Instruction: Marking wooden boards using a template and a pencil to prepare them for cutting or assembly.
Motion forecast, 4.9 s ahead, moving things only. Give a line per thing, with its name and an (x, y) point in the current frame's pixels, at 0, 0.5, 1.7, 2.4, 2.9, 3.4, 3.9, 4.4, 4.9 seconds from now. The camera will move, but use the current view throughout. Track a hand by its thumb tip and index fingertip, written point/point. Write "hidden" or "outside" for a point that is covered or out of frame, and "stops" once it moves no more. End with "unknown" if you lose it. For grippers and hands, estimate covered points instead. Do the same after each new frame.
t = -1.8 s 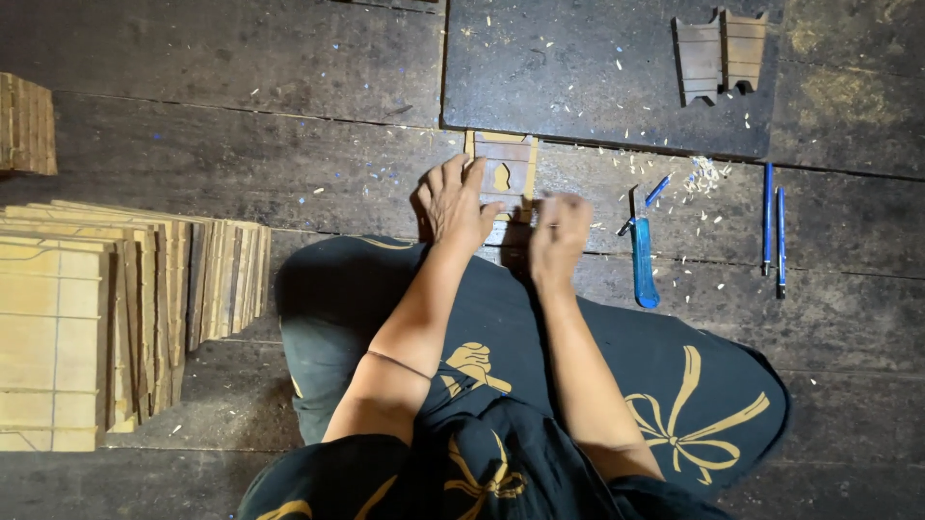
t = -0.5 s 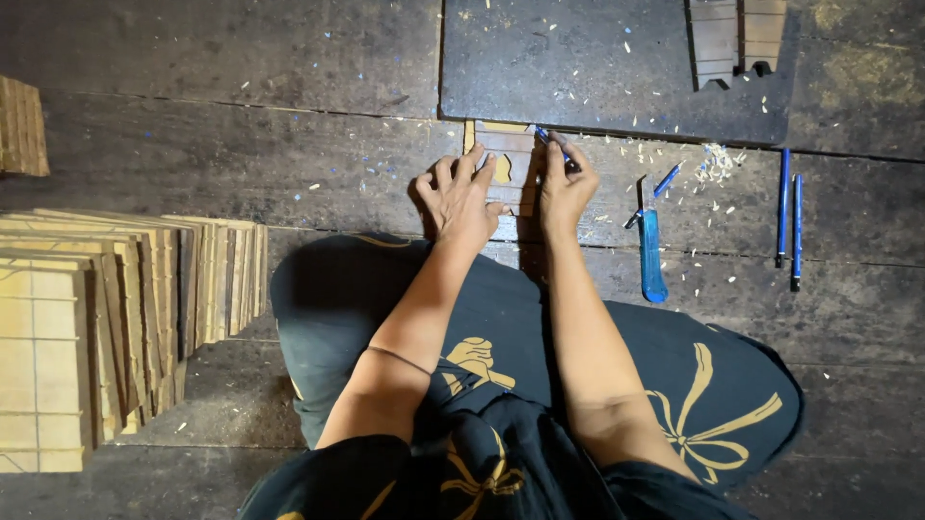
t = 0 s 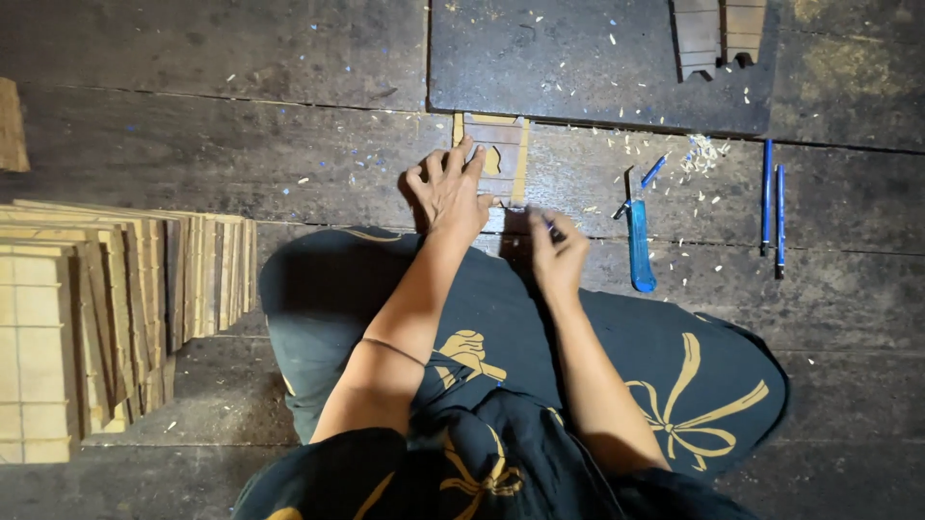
short blue marking pencil: (549, 225) (540, 138) (472, 152) hidden hidden (510, 209) (511, 129) (498, 118) (496, 110)
left hand: (489, 198)/(481, 152) (489, 199)/(481, 152) (470, 143)/(496, 32) (477, 146)/(494, 22) (459, 119)/(493, 28) (486, 137)/(486, 134) (483, 192)/(484, 149) (487, 192)/(485, 160) (474, 187)/(479, 161)
right hand: (529, 216)/(533, 217) (536, 137)/(534, 136) (454, 185)/(452, 162) (460, 251)/(461, 240) (456, 178)/(460, 158) (511, 214)/(508, 197) (509, 130)/(516, 123) (489, 120)/(490, 118) (500, 111)/(497, 106)

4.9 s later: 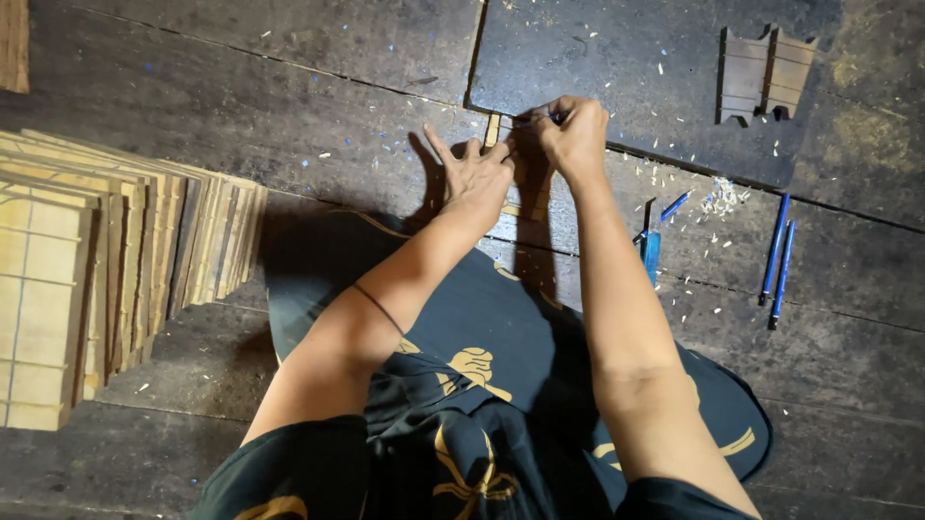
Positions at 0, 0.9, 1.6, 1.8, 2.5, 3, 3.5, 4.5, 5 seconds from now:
short blue marking pencil: (538, 120) (556, 194) (541, 187) (548, 187) (544, 195) (552, 179) (540, 183) hidden hidden
left hand: (495, 193)/(505, 167) (497, 193)/(512, 153) (498, 191)/(514, 152) (495, 193)/(512, 158) (494, 198)/(511, 162) (497, 192)/(513, 159) (499, 197)/(514, 164) (515, 182)/(523, 182) (519, 183)/(526, 184)
right hand: (543, 122)/(540, 117) (548, 192)/(553, 187) (536, 191)/(539, 183) (540, 191)/(544, 181) (539, 197)/(541, 192) (538, 181)/(539, 178) (537, 196)/(533, 184) (514, 178)/(516, 178) (511, 189)/(516, 183)

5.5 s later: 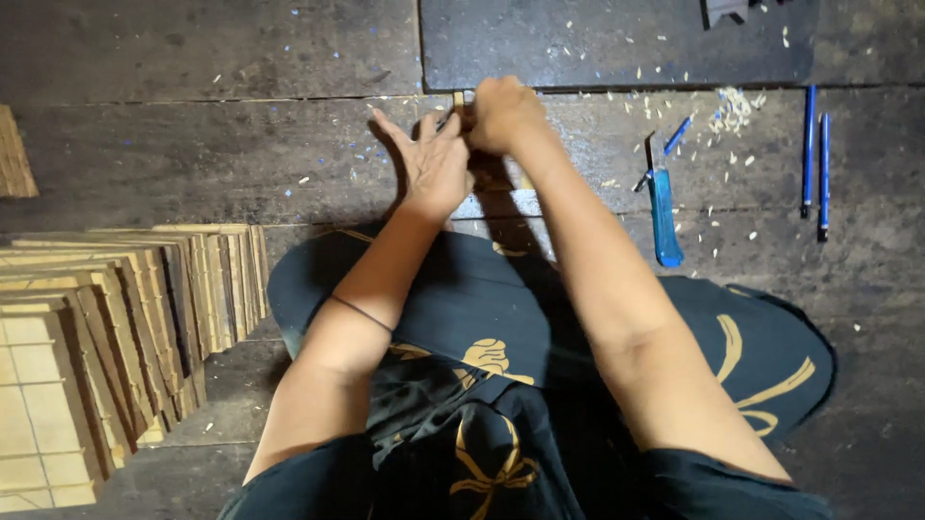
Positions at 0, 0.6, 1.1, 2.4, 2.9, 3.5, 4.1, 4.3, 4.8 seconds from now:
brown wooden template with a cut-out hole: (494, 152) (494, 152) (494, 152) (494, 152) (544, 133) (588, 142) (573, 115) stops
short blue marking pencil: hidden (511, 137) (501, 214) (523, 213) (610, 206) (616, 238) hidden hidden hidden
small grooved yellow wooden board: (493, 147) (493, 147) (493, 147) (493, 147) (493, 147) (478, 134) (301, 410) (164, 463) (75, 405)
left hand: (459, 176)/(454, 160) (476, 175)/(480, 127) (473, 167)/(480, 123) (473, 167)/(476, 119) (446, 128)/(424, 74) (531, 171)/(458, 106) (323, 475)/(304, 324) (233, 491)/(157, 408) (170, 396)/(69, 348)
right hand: (479, 136)/(493, 118) (515, 116)/(542, 102) (496, 218)/(493, 205) (523, 215)/(522, 205) (532, 188)/(541, 154) (560, 184)/(580, 159) (573, 139)/(580, 120) (565, 138)/(580, 110) (599, 133)/(605, 115)

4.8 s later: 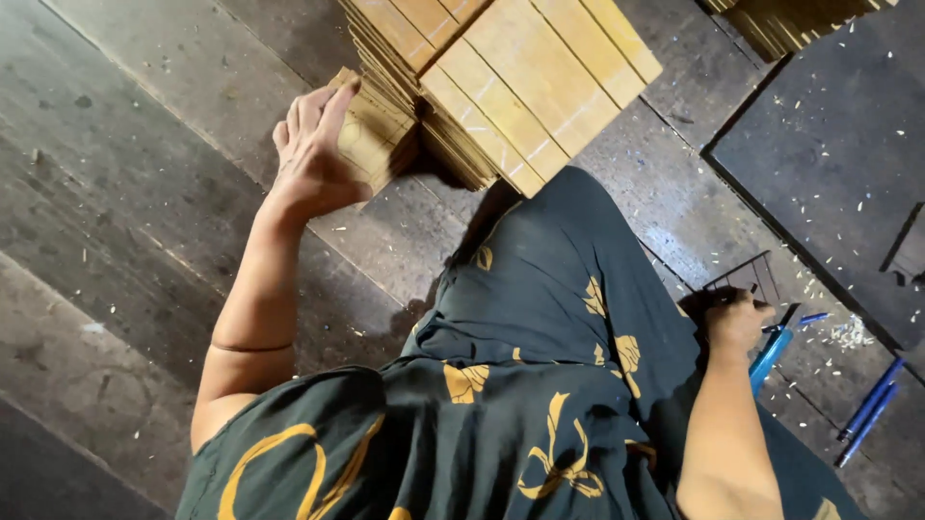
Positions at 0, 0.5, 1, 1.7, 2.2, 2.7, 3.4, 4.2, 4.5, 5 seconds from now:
brown wooden template with a cut-out hole: (740, 286) (740, 286) (740, 286) (740, 286) (740, 286) (722, 289) (693, 249) (707, 246) (718, 243) (716, 241)
short blue marking pencil: hidden hidden hidden (763, 353) (753, 345) (745, 334) (734, 319) hidden hidden (707, 291)
small grooved yellow wooden board: (367, 133) (390, 150) (390, 150) hidden hidden hidden hidden hidden hidden hidden
small grooved yellow wooden board: hidden hidden hidden outside (834, 169) (704, 228) (715, 228) (727, 238) stops
left hand: (349, 189)/(354, 84) (383, 207)/(363, 96) (609, 372)/(636, 357) outside (789, 211)/(817, 154) (675, 275)/(698, 224) (661, 227)/(704, 185) (666, 263)/(724, 207) (664, 265)/(727, 210) (647, 252)/(734, 201)
right hand: (720, 302)/(733, 294) (713, 296)/(730, 288) (705, 293)/(736, 281) (728, 294)/(761, 287) (719, 286)/(745, 281) (688, 314)/(713, 300) (669, 292)/(694, 264) (683, 275)/(716, 264) (699, 271)/(731, 262) (694, 274)/(743, 268)

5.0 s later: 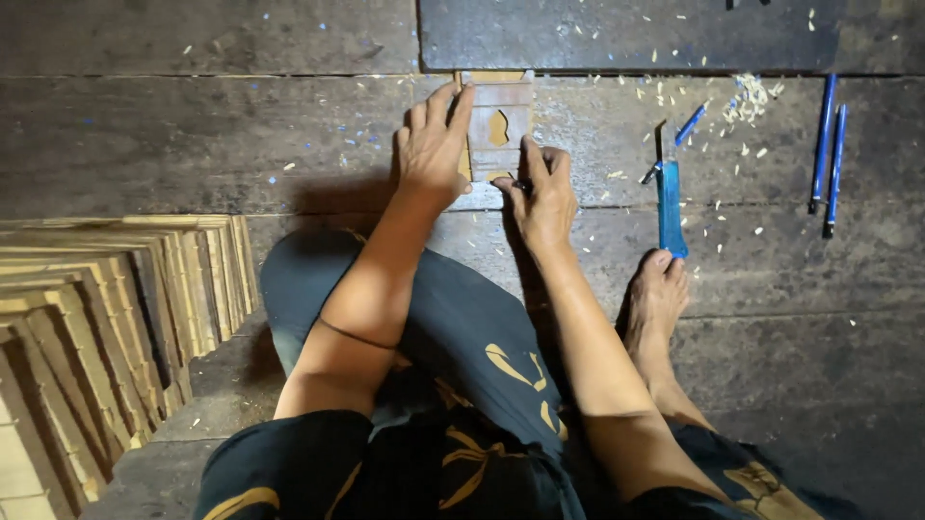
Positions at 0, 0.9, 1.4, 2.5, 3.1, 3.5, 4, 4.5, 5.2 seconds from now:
short blue marking pencil: (520, 185) (556, 156) (577, 139) (556, 96) (569, 138) (560, 97) (561, 131) (562, 170) hidden
left hand: (460, 189)/(469, 87) (475, 200)/(464, 92) (495, 177)/(488, 106) (492, 167)/(485, 107) (490, 167)/(485, 107) (491, 167)/(486, 106) (490, 166)/(485, 106) (474, 108)/(474, 102) (473, 98)/outside
right hand: (500, 179)/(527, 139) (499, 185)/(530, 143) (624, 119)/(584, 127) (556, 89)/(559, 82) (563, 137)/(562, 137) (560, 88)/(561, 81) (559, 131)/(574, 130) (558, 173)/(554, 161) (445, 144)/(444, 101)

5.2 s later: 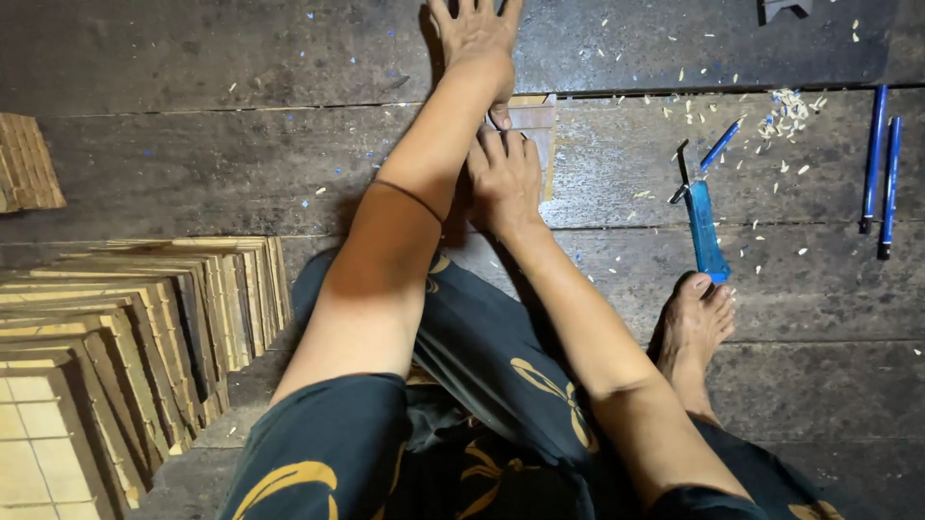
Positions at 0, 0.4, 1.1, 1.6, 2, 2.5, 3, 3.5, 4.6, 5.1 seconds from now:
short blue marking pencil: hidden hidden (562, 180) (549, 132) (528, 127) (529, 126) (528, 113) (533, 103) (580, 158) (544, 173)
left hand: (498, 117)/outside (487, 107)/(514, 1) (491, 102)/(507, 74) (508, 202)/(506, 146) (509, 202)/(507, 153) (512, 206)/(508, 154) (502, 192)/(501, 161) (503, 184)/(507, 147) (509, 186)/(514, 140) (506, 191)/(516, 144)
right hand: (469, 168)/(469, 126) (477, 152)/(478, 131) (556, 187)/(557, 170) (547, 125)/(557, 122) (518, 119)/(524, 111) (524, 121)/(527, 116) (524, 111)/(528, 114) (535, 103)/(539, 99) (569, 155)/(571, 151) (537, 171)/(536, 170)

